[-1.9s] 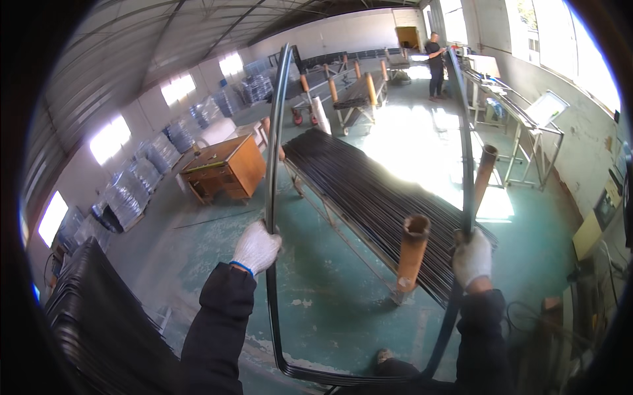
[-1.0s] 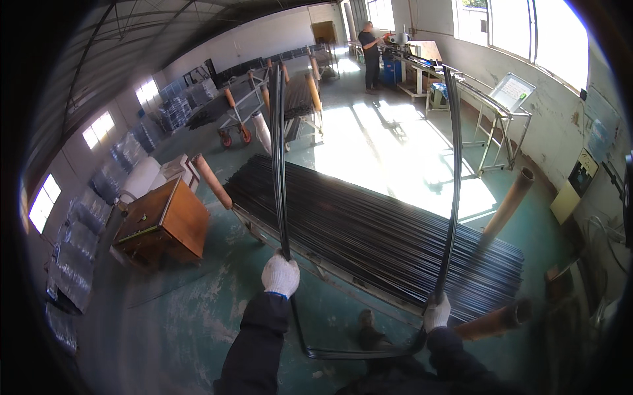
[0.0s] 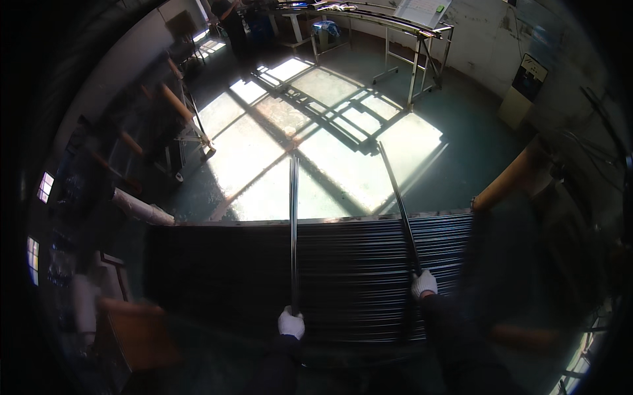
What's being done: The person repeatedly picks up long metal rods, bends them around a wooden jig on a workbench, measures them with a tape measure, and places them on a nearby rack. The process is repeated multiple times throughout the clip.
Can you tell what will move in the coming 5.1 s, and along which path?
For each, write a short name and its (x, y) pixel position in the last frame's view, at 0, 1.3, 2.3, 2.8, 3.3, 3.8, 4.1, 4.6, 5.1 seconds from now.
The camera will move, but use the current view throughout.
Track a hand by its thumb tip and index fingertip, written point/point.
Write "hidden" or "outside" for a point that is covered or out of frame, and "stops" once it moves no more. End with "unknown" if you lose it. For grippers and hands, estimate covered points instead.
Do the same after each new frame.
U-shaped metal rod: hidden (375, 352) outside outside (135, 369) (121, 345) (117, 341) stops
left hand: (299, 313)/(295, 308) (295, 313)/(298, 313) outside outside outside (125, 373)/(126, 375) (121, 362)/(121, 362) (123, 358)/(124, 358) (124, 358)/(126, 359)
right hand: (414, 274)/(419, 276) (430, 263)/(432, 259) (207, 373)/(211, 365) (138, 346)/(144, 347) (115, 325)/(119, 329) (105, 311)/(109, 311) (109, 320)/(107, 316) (108, 316)/(107, 313) (109, 314)/(108, 312)

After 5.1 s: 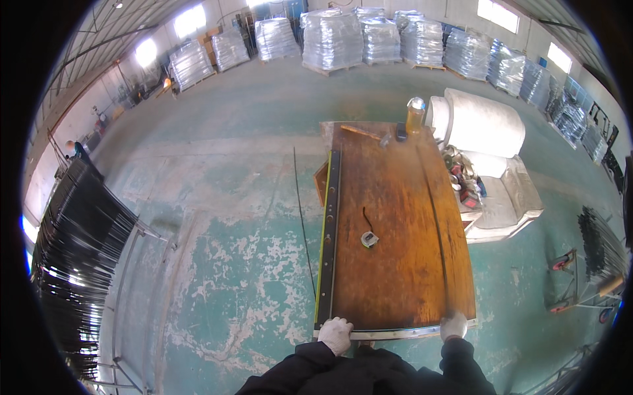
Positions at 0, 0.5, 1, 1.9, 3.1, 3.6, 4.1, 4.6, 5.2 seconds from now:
U-shaped metal rod: (396, 330) (404, 328) (343, 312) (385, 334) (396, 330) (377, 340) (315, 290) (287, 178) (316, 123)
left hand: (348, 334)/(348, 332) (357, 330)/(353, 327) (371, 253)/(377, 247) (329, 312)/(328, 301) (348, 331)/(350, 327) (304, 300)/(306, 297) (274, 241)/(280, 241) (253, 181)/(255, 183) (279, 119)/(279, 120)
right hand: (444, 320)/(450, 313) (452, 316)/(454, 310) (357, 320)/(355, 309) (449, 299)/(450, 300) (451, 312)/(454, 304) (479, 312)/(468, 317) (436, 288)/(423, 293) (355, 134)/(349, 144) (363, 113)/(366, 109)

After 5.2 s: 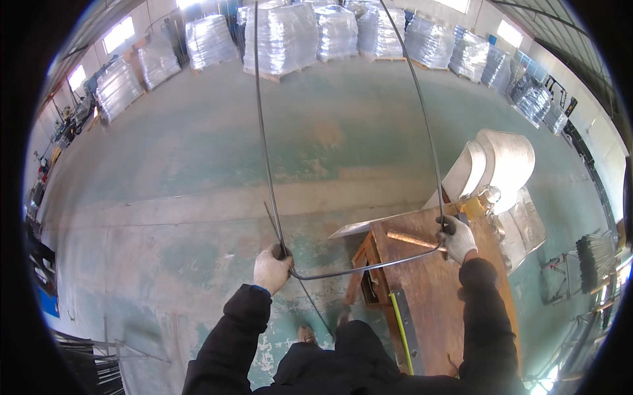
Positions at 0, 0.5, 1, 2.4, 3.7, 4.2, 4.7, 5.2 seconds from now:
U-shaped metal rod: (371, 267) (377, 218) (383, 226) (384, 227) stops
left hand: (290, 260)/(288, 259) (321, 213)/(317, 213) (330, 220)/(327, 220) (332, 218)/(330, 220) (337, 218)/(335, 220) (335, 220)/(334, 222) stops
right hand: (440, 235)/(440, 222) (425, 196)/(424, 191) (425, 205)/(425, 203) stops

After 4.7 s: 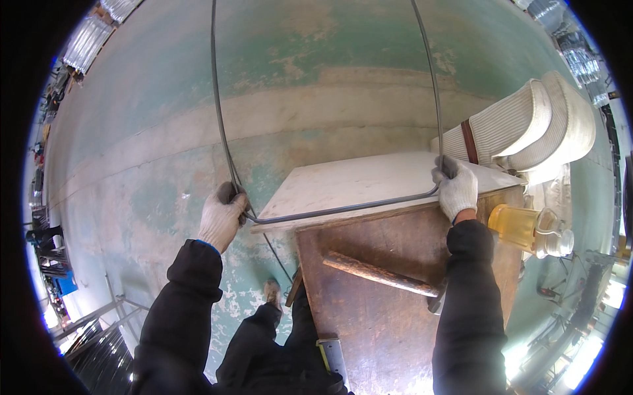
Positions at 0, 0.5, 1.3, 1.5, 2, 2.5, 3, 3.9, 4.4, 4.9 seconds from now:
U-shaped metal rod: (346, 208) (346, 209) (301, 272) (255, 355) outside outside outside outside stops
left hand: (243, 195)/(244, 197) (243, 197)/(244, 198) (163, 263)/(167, 260) (115, 385)/(114, 361) unknown
right hand: (438, 171)/(442, 159) (438, 170)/(440, 160) (450, 187)/(451, 169) (417, 207)/(414, 182) (240, 258)/(222, 263) (188, 241)/(171, 252) (180, 243)/(163, 251) (203, 253)/(187, 264) (207, 251)/(188, 259) (206, 251)/(188, 258)

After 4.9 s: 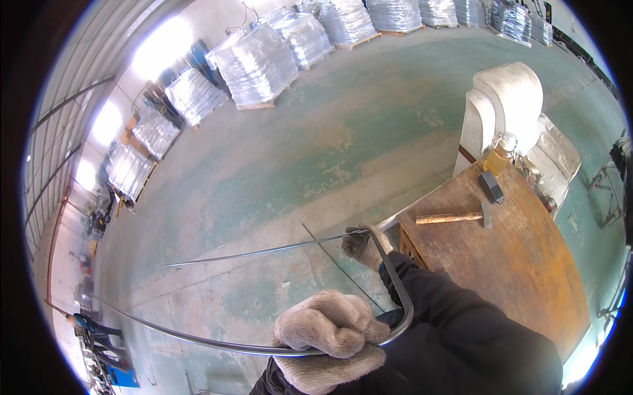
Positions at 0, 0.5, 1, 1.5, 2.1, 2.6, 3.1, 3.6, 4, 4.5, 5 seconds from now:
U-shaped metal rod: (394, 275) (369, 273) (346, 268) (321, 280) (328, 284) (333, 280) (372, 228) (398, 207) (409, 209) stops
left hand: (379, 357)/(338, 352) (277, 355)/(263, 345) (275, 313)/(272, 311) (222, 278)/(228, 278) (218, 270)/(225, 275) (221, 265)/(228, 269) (291, 230)/(292, 231) (340, 217)/(338, 221) (355, 216)/(352, 220) stops
right hand: (359, 224)/(350, 231) (383, 195)/(370, 194) (363, 166)/(365, 175) (349, 151)/(350, 172) (367, 160)/(369, 178) (381, 156)/(382, 175) (422, 129)/(420, 143) (424, 134)/(425, 145) (429, 142)/(429, 153) stops

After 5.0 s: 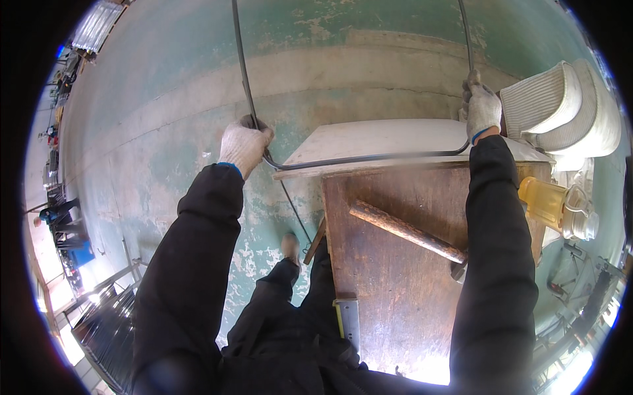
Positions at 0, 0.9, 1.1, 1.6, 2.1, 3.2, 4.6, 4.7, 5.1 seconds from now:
U-shaped metal rod: (374, 158) (372, 157) (371, 156) (356, 253) outside outside outside stops
tape measure: hidden hidden hidden hidden (398, 388) (398, 388) (349, 374) (350, 372) (273, 347)
left hand: (269, 130)/(263, 133) (267, 131)/(264, 133) (265, 131)/(259, 132) (225, 181)/(223, 176) (347, 353)/(351, 347) (355, 393)/(356, 388) (344, 393)/(352, 375) (344, 390)/(349, 373) (286, 338)/(280, 328)
right hand: (470, 71)/(462, 83) (471, 68)/(463, 83) (471, 67)/(463, 80) (550, 227)/(525, 227) outside (420, 389)/(428, 383) (360, 388)/(362, 381) (365, 386)/(367, 380) (495, 363)/(489, 358)

